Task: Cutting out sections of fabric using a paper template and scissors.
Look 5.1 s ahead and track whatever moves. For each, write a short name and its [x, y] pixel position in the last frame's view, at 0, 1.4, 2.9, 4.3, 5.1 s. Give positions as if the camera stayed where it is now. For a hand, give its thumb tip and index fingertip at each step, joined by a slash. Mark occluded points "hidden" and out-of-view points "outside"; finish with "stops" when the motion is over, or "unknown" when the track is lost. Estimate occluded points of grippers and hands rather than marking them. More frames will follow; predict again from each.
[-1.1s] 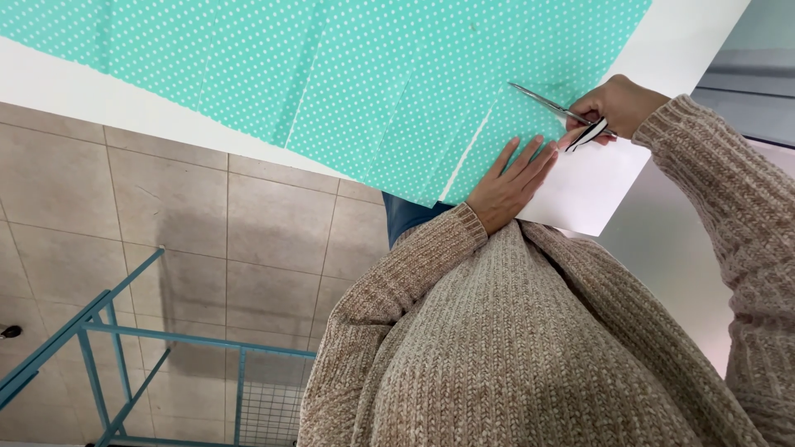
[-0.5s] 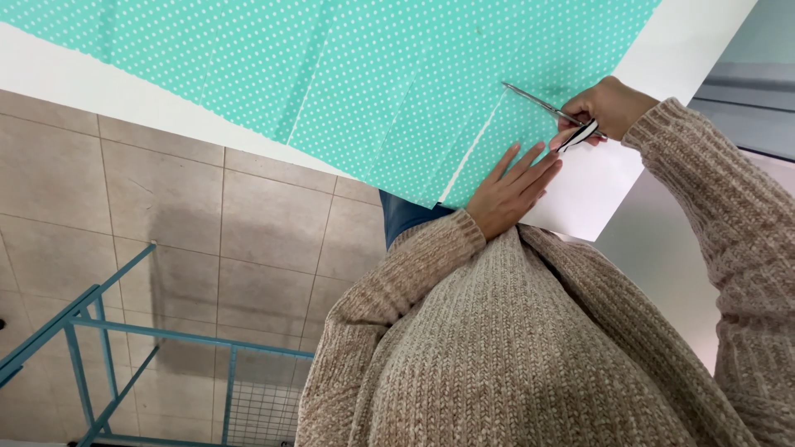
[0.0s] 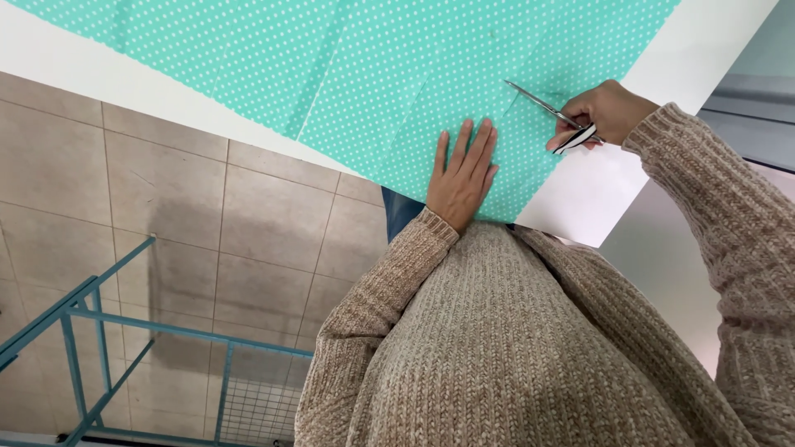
metal scissors with black and white handles: [562, 117] [556, 109] [541, 99] [527, 86] [527, 84]
left hand: [498, 164]/[494, 127] [506, 165]/[504, 130] [511, 168]/[511, 134] [514, 169]/[516, 137] [466, 142]/[426, 102]
right hand: [566, 142]/[564, 141] [547, 140]/[563, 142] [533, 128]/[538, 129] [516, 115]/[533, 118] [516, 113]/[530, 116]

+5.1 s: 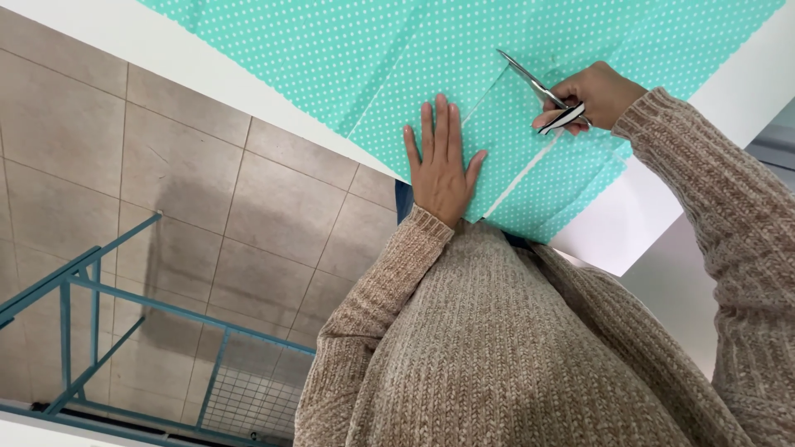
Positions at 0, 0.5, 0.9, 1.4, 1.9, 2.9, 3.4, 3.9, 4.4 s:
metal scissors with black and white handles: [553, 98] [549, 94] [550, 93] [547, 89] [542, 85] [534, 75] [528, 66] [524, 57] [524, 55]
left hand: [487, 149]/[452, 107] [487, 149]/[453, 109] [489, 150]/[456, 110] [491, 152]/[459, 112] [494, 154]/[462, 113] [498, 156]/[468, 116] [498, 157]/[470, 117] stops
right hand: [539, 125]/[552, 130] [539, 121]/[548, 123] [544, 115]/[548, 124] [538, 114]/[544, 121] [532, 113]/[547, 120] [525, 98]/[532, 107] [517, 94]/[526, 101] [514, 83]/[518, 90] [523, 77]/[525, 82]

